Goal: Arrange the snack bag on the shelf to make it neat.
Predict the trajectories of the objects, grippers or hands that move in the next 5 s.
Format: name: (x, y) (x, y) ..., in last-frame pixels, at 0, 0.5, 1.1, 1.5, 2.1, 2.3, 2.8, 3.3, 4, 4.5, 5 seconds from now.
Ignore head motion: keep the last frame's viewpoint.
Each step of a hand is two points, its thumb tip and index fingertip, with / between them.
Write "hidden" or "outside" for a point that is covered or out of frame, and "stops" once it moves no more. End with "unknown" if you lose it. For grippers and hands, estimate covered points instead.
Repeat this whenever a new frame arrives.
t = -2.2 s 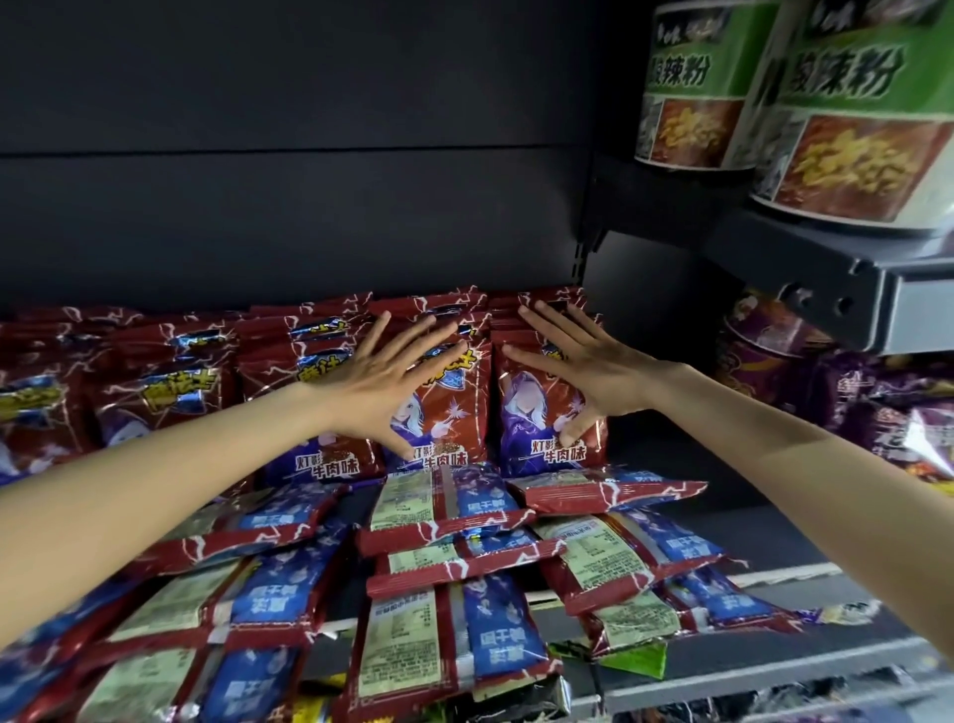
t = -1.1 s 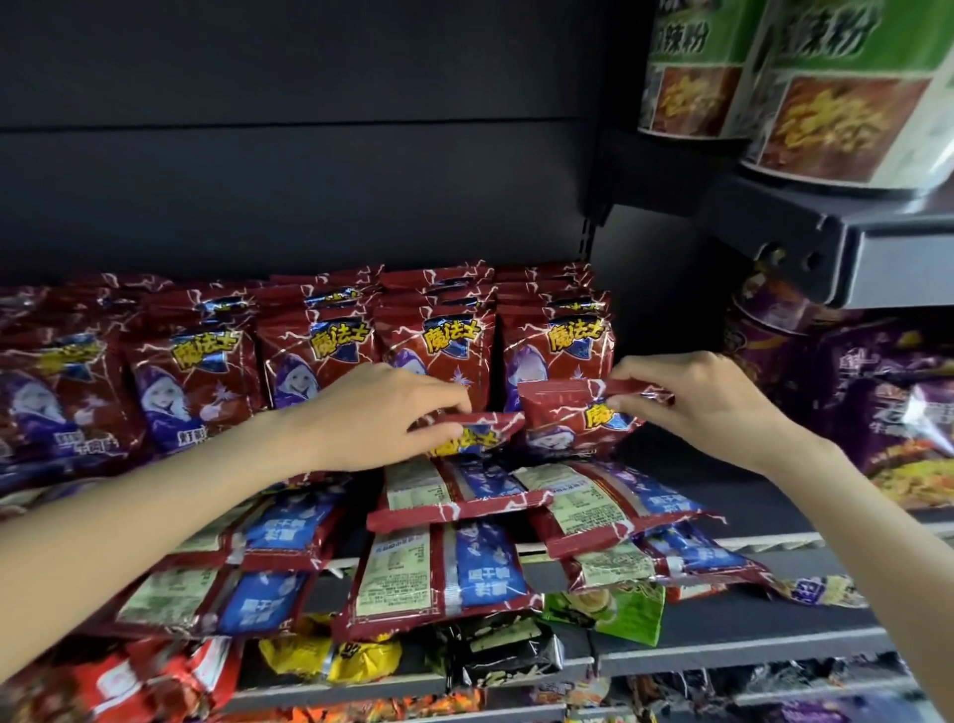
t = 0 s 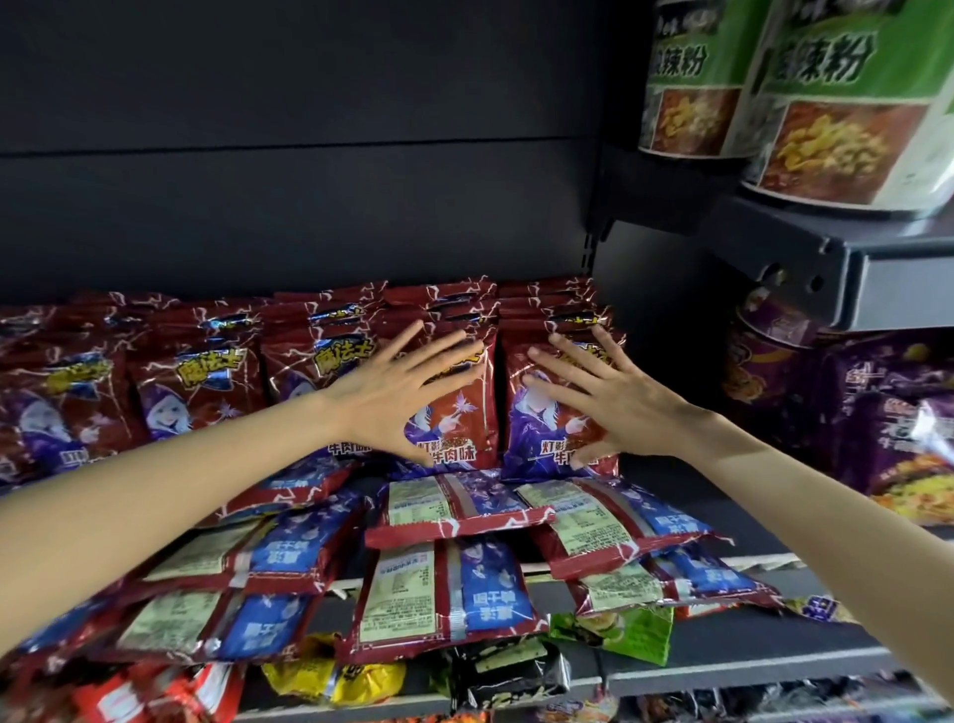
maroon snack bag: hidden hidden hidden (72, 524) (6, 533) (47, 514) (154, 440) (190, 433) (194, 433) (183, 411) (183, 411)
maroon snack bag: (283, 487) (283, 487) (283, 487) (283, 487) (253, 496) (289, 450) (351, 416) (350, 415) (333, 418) (341, 384) (341, 384)
maroon snack bag: hidden hidden hidden hidden hidden hidden (37, 502) (37, 502) (37, 502) outside (46, 459)
left hand: (442, 465)/(480, 355) (448, 473)/(486, 364) (430, 431)/(466, 376) (278, 498)/(304, 445) (54, 532)/(116, 482) (100, 506)/(126, 481) (160, 382)/(186, 365) (201, 422)/(220, 356) (164, 430)/(196, 368) unknown
right hand: (569, 463)/(532, 367) (563, 458)/(520, 367) (574, 451)/(531, 373) (556, 425)/(523, 375) (226, 524)/(210, 466) (272, 432)/(239, 401) (325, 351)/(292, 338) (317, 374)/(299, 357) (276, 415)/(269, 381) outside (1, 406)/outside

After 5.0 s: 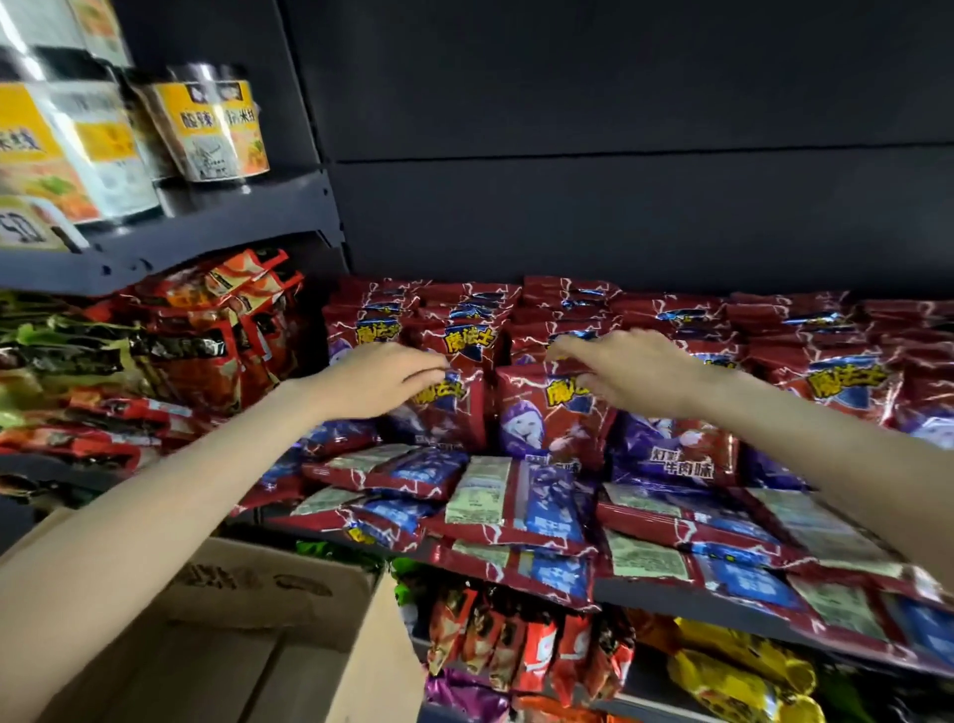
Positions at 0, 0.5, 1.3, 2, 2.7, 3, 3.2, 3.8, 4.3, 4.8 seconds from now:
maroon snack bag: (443, 407) (452, 391) (426, 363) (426, 363) (426, 363) (426, 363) (426, 363) hidden hidden hidden
maroon snack bag: (555, 417) (556, 405) (536, 394) stops
maroon snack bag: (331, 438) (331, 438) (331, 438) (330, 376) (246, 374) (246, 374) (246, 374) hidden hidden hidden
maroon snack bag: (391, 468) (391, 468) (391, 468) (388, 439) (381, 463) (388, 434) (409, 420) (438, 399) (440, 405) (439, 409)
maroon snack bag: hidden hidden (254, 467) (254, 467) (273, 458) (298, 448) (308, 420) (340, 400) stops
left hand: (444, 370)/(451, 366) (470, 379)/(480, 320) (309, 411)/(331, 398) (333, 337)/(346, 325) (277, 452)/(292, 439) (273, 434)/(299, 423) (302, 377)/(324, 372) (357, 344)/(365, 331) (351, 358)/(356, 323) (361, 428)/(374, 346)
right hand: (574, 368)/(545, 343) (612, 358)/(527, 339) (448, 405)/(443, 391) (371, 425)/(377, 419) (372, 492)/(365, 452) (379, 422)/(362, 398) (395, 412)/(383, 373) (443, 354)/(413, 318) (456, 373)/(409, 336) (463, 440)/(399, 389)

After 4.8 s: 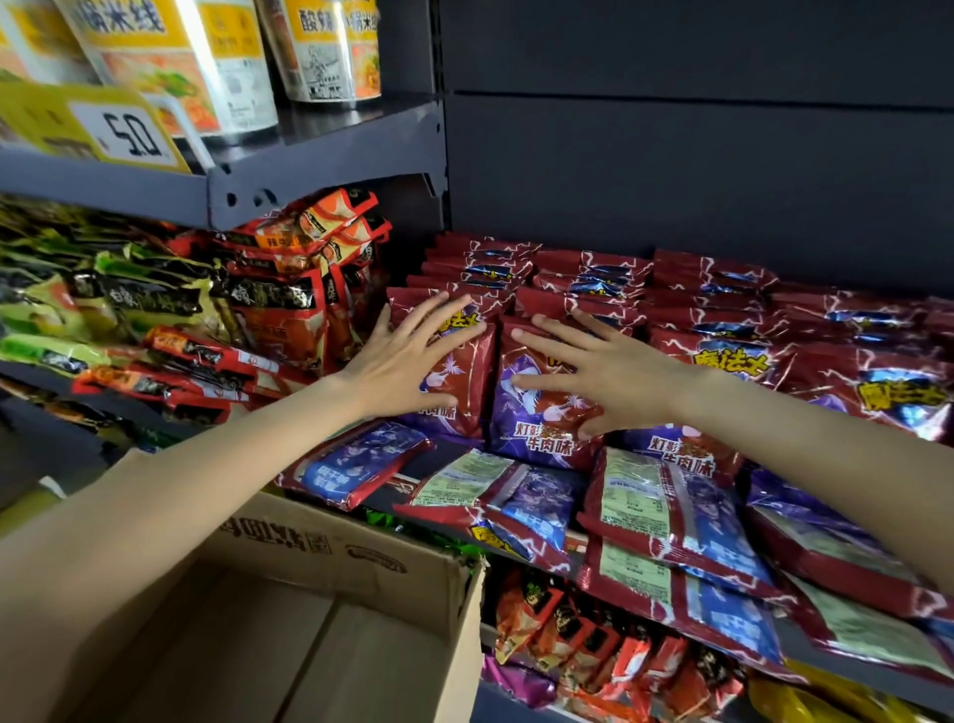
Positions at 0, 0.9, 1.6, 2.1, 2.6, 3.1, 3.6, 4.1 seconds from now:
maroon snack bag: (671, 514) (689, 529) (684, 429) (678, 420) (682, 414) (685, 414) (665, 412) (665, 412)
maroon snack bag: (847, 549) (863, 558) (855, 476) (852, 469) (832, 455) (839, 457) (874, 459) (874, 459)
left hand: (456, 405)/(481, 315) (697, 599)/(703, 498) (709, 376)/(704, 361) (693, 389)/(726, 343) (663, 483)/(733, 359) (658, 480)/(733, 361) outside outside
right hand: (574, 433)/(510, 369) (896, 606)/(845, 530) (944, 487)/(939, 424) (949, 464)/(931, 414) (904, 419)/(896, 354) (830, 505)/(801, 400) outside outside

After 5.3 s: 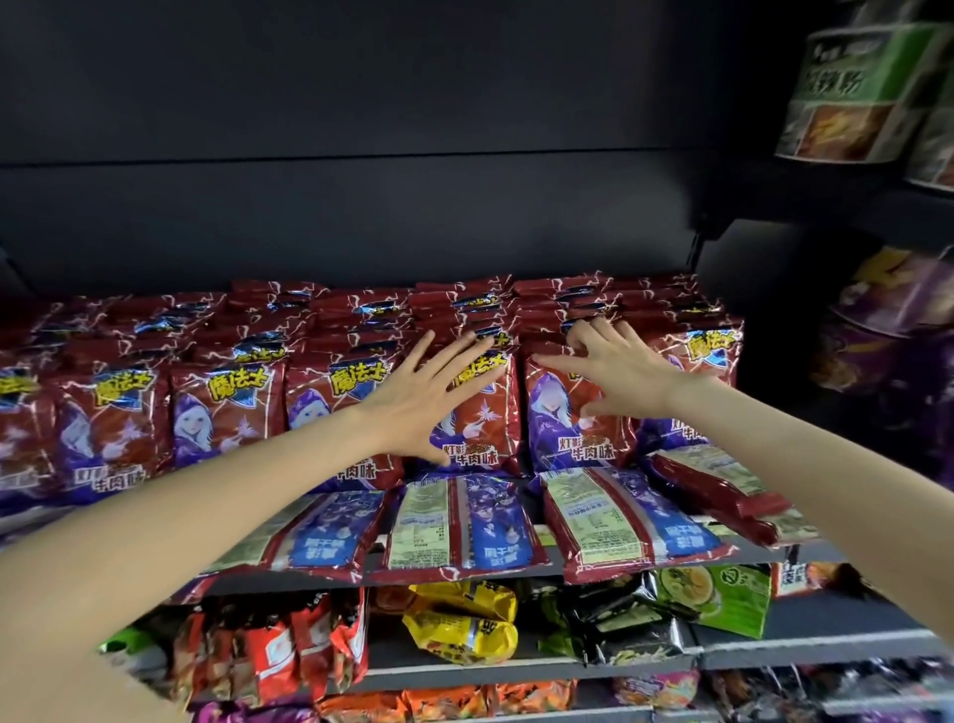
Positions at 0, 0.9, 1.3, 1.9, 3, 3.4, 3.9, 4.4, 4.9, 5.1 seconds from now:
maroon snack bag: (581, 405) (618, 409) (620, 410) (650, 398) (650, 398) (650, 398) hidden hidden hidden hidden
maroon snack bag: (718, 480) (718, 480) (732, 438) (693, 407) (774, 406) (774, 406) hidden hidden hidden hidden
maroon snack bag: (629, 522) (629, 522) (629, 522) (629, 522) (629, 522) (648, 525) (598, 415) (588, 425) stops
maroon snack bag: (775, 522) (775, 522) (775, 522) (775, 522) (775, 522) (749, 473) (695, 422) (705, 427) (704, 416) (705, 412)
left hand: (454, 463)/(499, 357) (590, 443)/(627, 367) (568, 440)/(612, 370) (665, 446)/(703, 379) (712, 448)/(686, 419) (665, 566)/(672, 485) (613, 371)/(606, 336) (656, 461)/(621, 365) (632, 467)/(593, 371) (620, 469)/(580, 370)
right hand: (575, 407)/(534, 345) (843, 498)/(792, 434) (786, 424)/(777, 409) (710, 346)/(713, 320) (883, 523)/(819, 435) (809, 478)/(775, 441) (727, 387)/(732, 347) (693, 481)/(724, 384) (681, 476)/(718, 373) (675, 469)/(716, 367)

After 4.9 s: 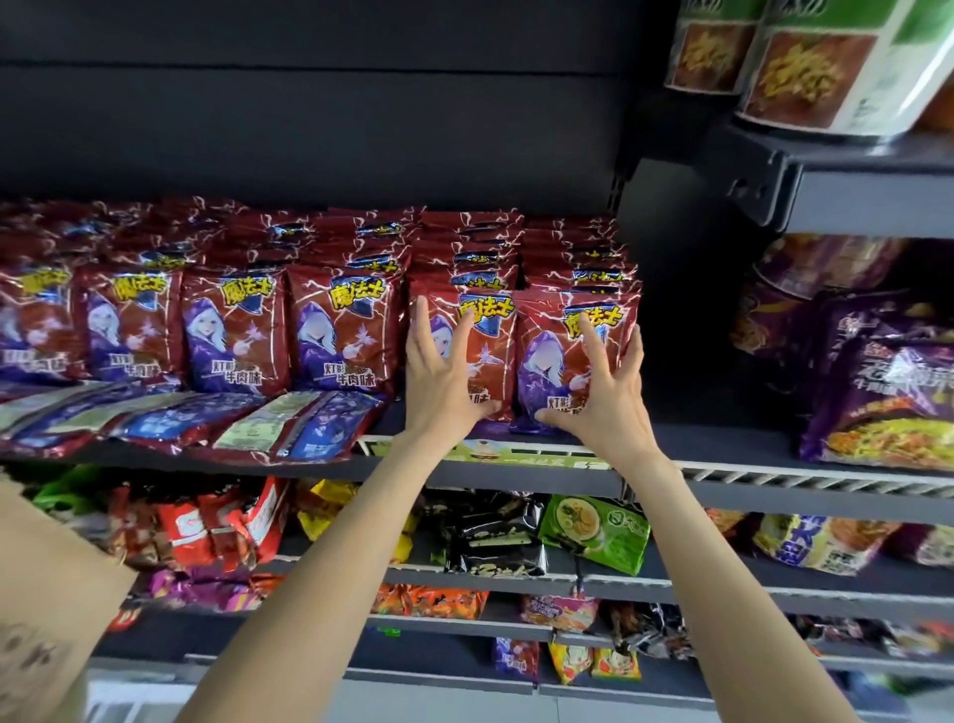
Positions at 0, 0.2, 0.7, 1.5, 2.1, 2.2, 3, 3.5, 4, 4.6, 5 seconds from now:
maroon snack bag: (182, 417) (182, 417) (182, 417) (176, 422) (213, 364) (224, 349) (243, 343) (244, 340) (233, 340) stops
maroon snack bag: (295, 425) (295, 425) (295, 425) (243, 440) (284, 367) (295, 353) (336, 345) (348, 342) stops
maroon snack bag: hidden hidden hidden outside outside outside outside outside outside outside (48, 403)
left hand: (500, 399)/(466, 304) (488, 400)/(451, 301) (490, 393)/(460, 309) (156, 458)/(130, 409) (205, 315)/(206, 295) (225, 315)/(215, 276) (274, 361)/(219, 292) (278, 362)/(222, 287) (235, 356)/(209, 304) outside outside
right hand: (540, 411)/(585, 315) (535, 405)/(584, 309) (541, 407)/(590, 312) (349, 460)/(354, 409) (353, 359)/(399, 339) (354, 354)/(407, 314) (325, 388)/(353, 316) (316, 382)/(338, 308) (321, 385)/(323, 353) (113, 448)/(103, 388) (112, 447)/(72, 402)

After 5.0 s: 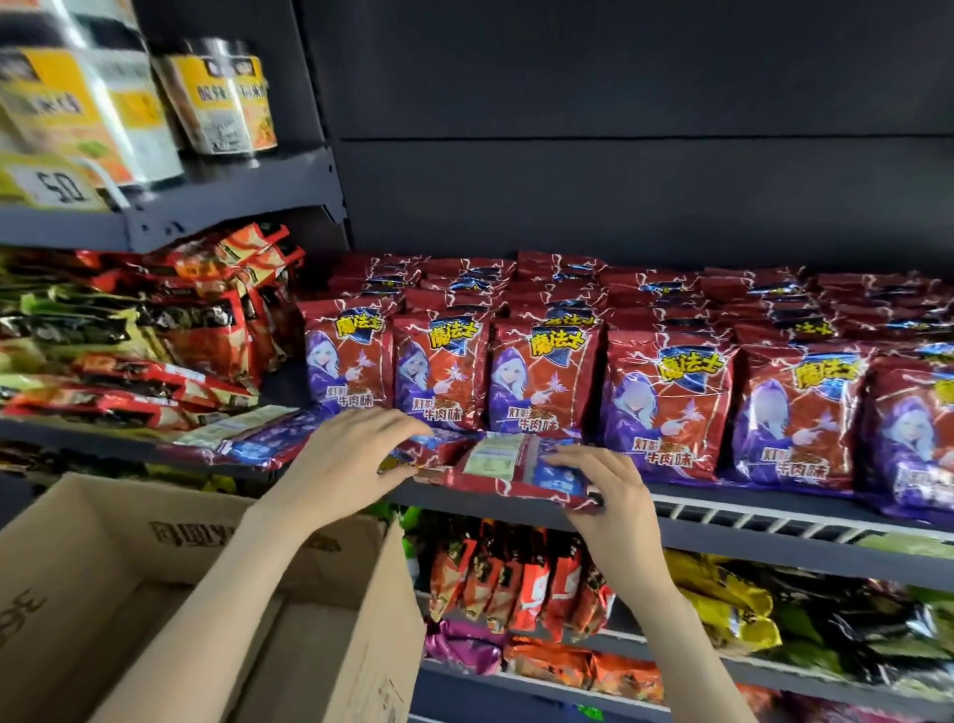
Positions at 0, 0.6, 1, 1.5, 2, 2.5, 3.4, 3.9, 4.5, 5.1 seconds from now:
maroon snack bag: (417, 447) (441, 389) (434, 387) (436, 385) stops
maroon snack bag: (514, 467) (544, 397) (548, 403) (546, 399) (546, 406) (544, 395) stops
maroon snack bag: (250, 435) (250, 435) (250, 435) (250, 435) (250, 435) (250, 435) (250, 435) (250, 435) (284, 435) (355, 375)
left hand: (417, 473)/(431, 429) (464, 358)/(474, 320) (467, 429)/(439, 338) (466, 453)/(453, 337) (453, 442)/(417, 336) (450, 439)/(420, 331) (516, 447)/(512, 365) (515, 456)/(527, 363) (249, 500)/(243, 430) (323, 339)/(327, 302)
right hand: (566, 509)/(546, 461) (578, 378)/(614, 336) (532, 459)/(543, 388) (521, 471)/(529, 373) (476, 315)/(480, 317) (532, 441)/(521, 374) (641, 457)/(651, 388) (657, 473)/(643, 396) (400, 442)/(390, 396) (422, 440)/(410, 391)

